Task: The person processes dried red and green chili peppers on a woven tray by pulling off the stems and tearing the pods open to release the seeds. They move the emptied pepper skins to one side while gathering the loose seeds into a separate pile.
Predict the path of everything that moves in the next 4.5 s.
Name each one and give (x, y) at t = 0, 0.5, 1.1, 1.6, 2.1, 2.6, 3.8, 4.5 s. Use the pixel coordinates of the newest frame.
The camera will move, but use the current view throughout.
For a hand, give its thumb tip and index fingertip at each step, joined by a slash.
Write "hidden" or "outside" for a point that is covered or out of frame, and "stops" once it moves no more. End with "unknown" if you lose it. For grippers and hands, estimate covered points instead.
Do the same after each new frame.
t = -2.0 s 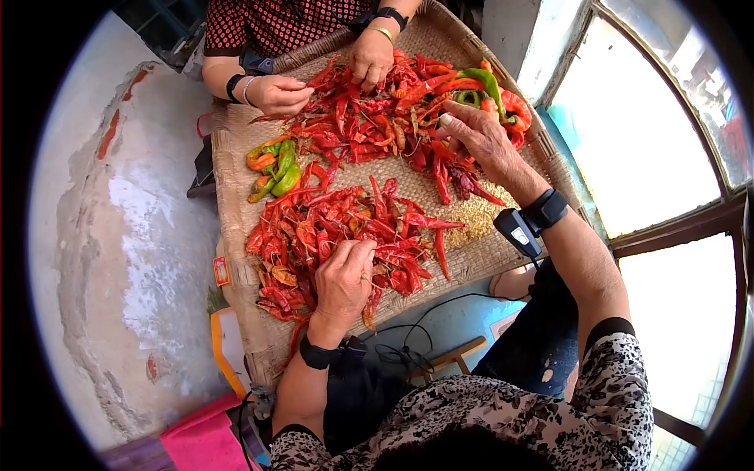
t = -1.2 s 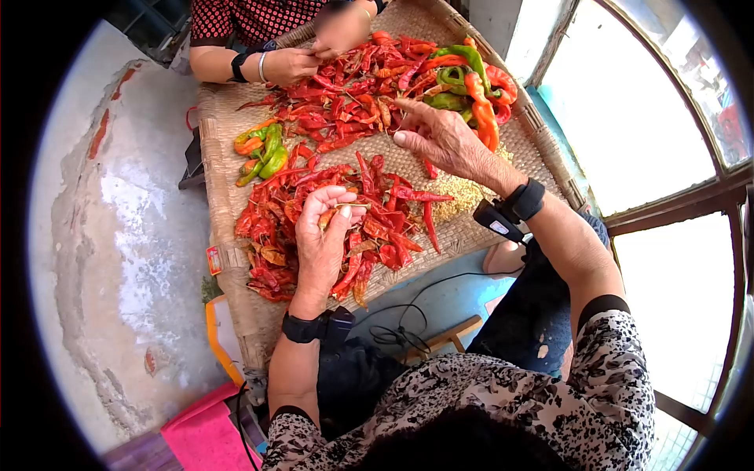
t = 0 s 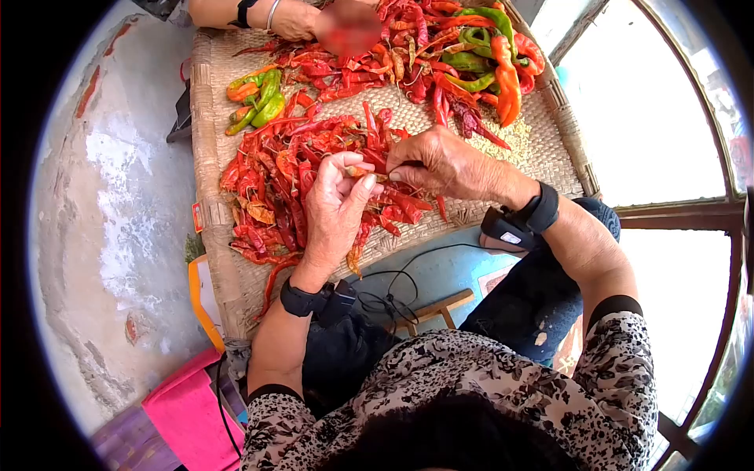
broad orange-red chili: hidden hidden (351, 129) (386, 146) hidden hidden hidden hidden
left hand: (370, 172)/(361, 157) (375, 199)/(381, 182) (339, 158)/(339, 158) (367, 178)/(368, 180) (388, 248)/(381, 231) (370, 249)/(371, 226) (362, 204)/(361, 185) (379, 208)/(376, 183)
right hand: (395, 177)/(392, 168) (422, 146)/(421, 130) (412, 153)/(421, 153) (368, 159)/(368, 161) (429, 149)/(420, 131) (427, 189)/(427, 181) (381, 126)/(348, 104) (420, 163)/(408, 144)

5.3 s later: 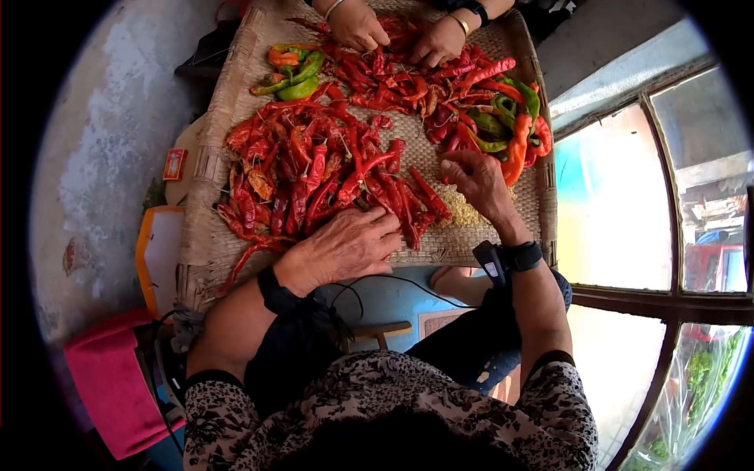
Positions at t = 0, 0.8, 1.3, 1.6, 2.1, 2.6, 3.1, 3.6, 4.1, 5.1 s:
glossy red chili: (368, 168) (361, 185) hidden hidden hidden hidden hidden hidden hidden hidden
left hand: (380, 267)/(390, 239) (381, 190)/(370, 172) (384, 195)/(378, 141) (398, 233)/(386, 134) (397, 231)/(386, 134) (375, 217)/(389, 200) (368, 222)/(380, 201) (368, 215)/(380, 199) (367, 212)/(379, 201) (373, 208)/(378, 194)
right hand: (443, 158)/(444, 157) (501, 117)/(489, 103) (409, 204)/(414, 143) (402, 216)/(411, 128) (395, 224)/(401, 139) (421, 193)/(423, 182) (430, 191)/(430, 183) (443, 191)/(445, 184) (418, 163)/(416, 124) (406, 204)/(405, 189)

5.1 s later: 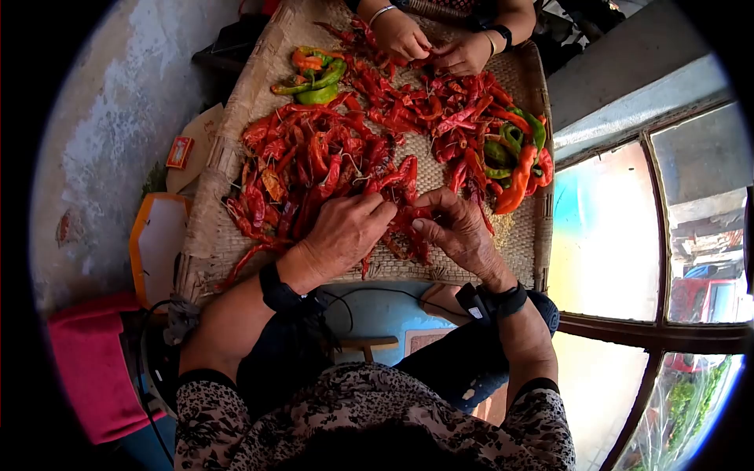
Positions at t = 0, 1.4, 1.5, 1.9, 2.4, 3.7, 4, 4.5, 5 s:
long red chili: hidden hidden hidden (398, 193) (398, 193) (435, 188) hidden hidden hidden
left hand: (381, 222)/(388, 209) (377, 238)/(385, 228) (377, 238)/(384, 228) (375, 239)/(384, 228) (374, 243)/(385, 230) (374, 242)/(381, 231) (372, 243)/(384, 231) (383, 241)/(413, 228) (371, 226)/(393, 216)
right hand: (415, 222)/(415, 207) (446, 195)/(447, 185) (452, 193)/(452, 181) (485, 140)/(486, 136) (456, 162)/(457, 141) (465, 164)/(465, 159) (508, 132)/(502, 127) (430, 214)/(432, 202) (435, 210)/(436, 205)

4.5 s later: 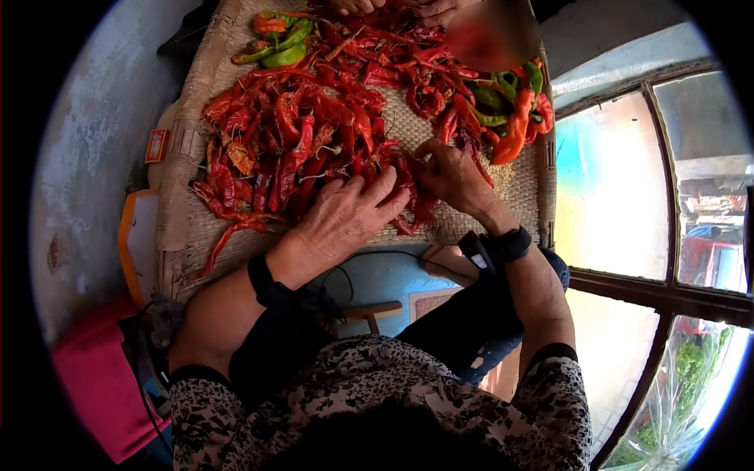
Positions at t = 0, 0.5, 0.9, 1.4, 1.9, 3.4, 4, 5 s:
tapered red dried chili: hidden hidden (437, 184) (437, 184) (437, 184) (438, 149) hidden hidden
left hand: (369, 203)/(401, 185) (354, 187)/(377, 174) (364, 188)/(380, 177) (364, 191)/(381, 178) (364, 193)/(380, 178) (357, 196)/(380, 178) stops
right hand: (420, 168)/(421, 155) (425, 164)/(426, 158) (457, 132)/(462, 128) (425, 172)/(431, 162) (451, 178)/(445, 162) (439, 168)/(439, 162) (401, 151)/(410, 133) (435, 154)/(435, 128)

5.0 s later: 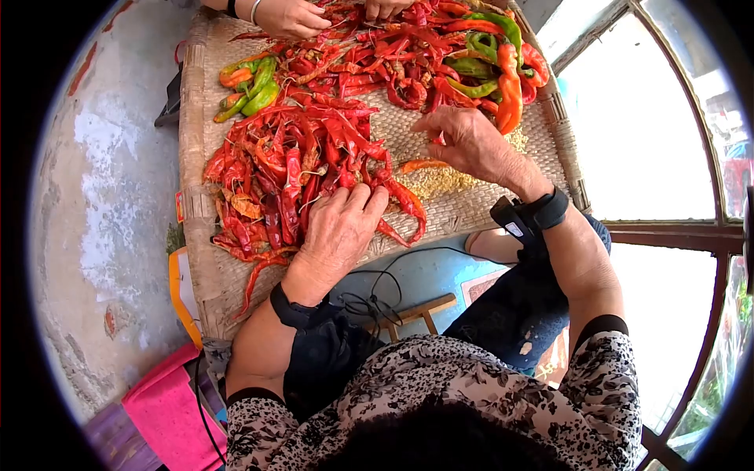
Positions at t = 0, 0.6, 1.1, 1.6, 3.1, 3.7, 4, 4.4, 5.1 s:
slim orange chili: (422, 166) (444, 11) hidden hidden hidden hidden hidden hidden hidden
left hand: (361, 209)/(379, 186) (362, 209)/(380, 186) (360, 211)/(378, 184) (360, 212)/(380, 187) (367, 208)/(373, 186) (368, 213)/(373, 195) (372, 210)/(376, 193) (366, 214)/(380, 191) (340, 189)/(344, 159)
right hand: (425, 147)/(417, 120) (431, 104)/(435, 91) (415, 182)/(426, 180) (415, 207)/(423, 192) (463, 62)/(457, 54) (300, 115)/(296, 96) (324, 133)/(314, 120) (395, 166)/(375, 153) (389, 186)/(362, 176)

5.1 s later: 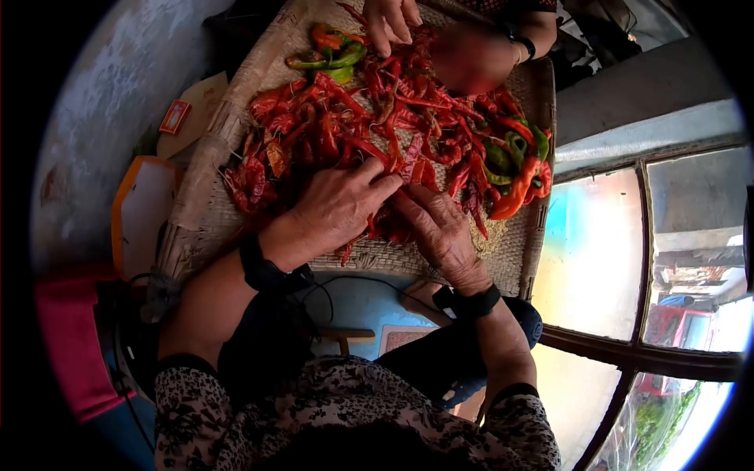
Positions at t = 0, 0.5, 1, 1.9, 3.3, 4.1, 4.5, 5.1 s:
narrow dark red dried chili: hidden hidden hidden (458, 253) (458, 253) (458, 253) (458, 253) (474, 246)
right hand: (410, 217)/(401, 199) (450, 202)/(457, 177) (458, 191)/(455, 176) (465, 195)/(470, 178) (447, 203)/(454, 192) (432, 239)/(445, 215) (502, 177)/(514, 161) (457, 236)/(457, 225)

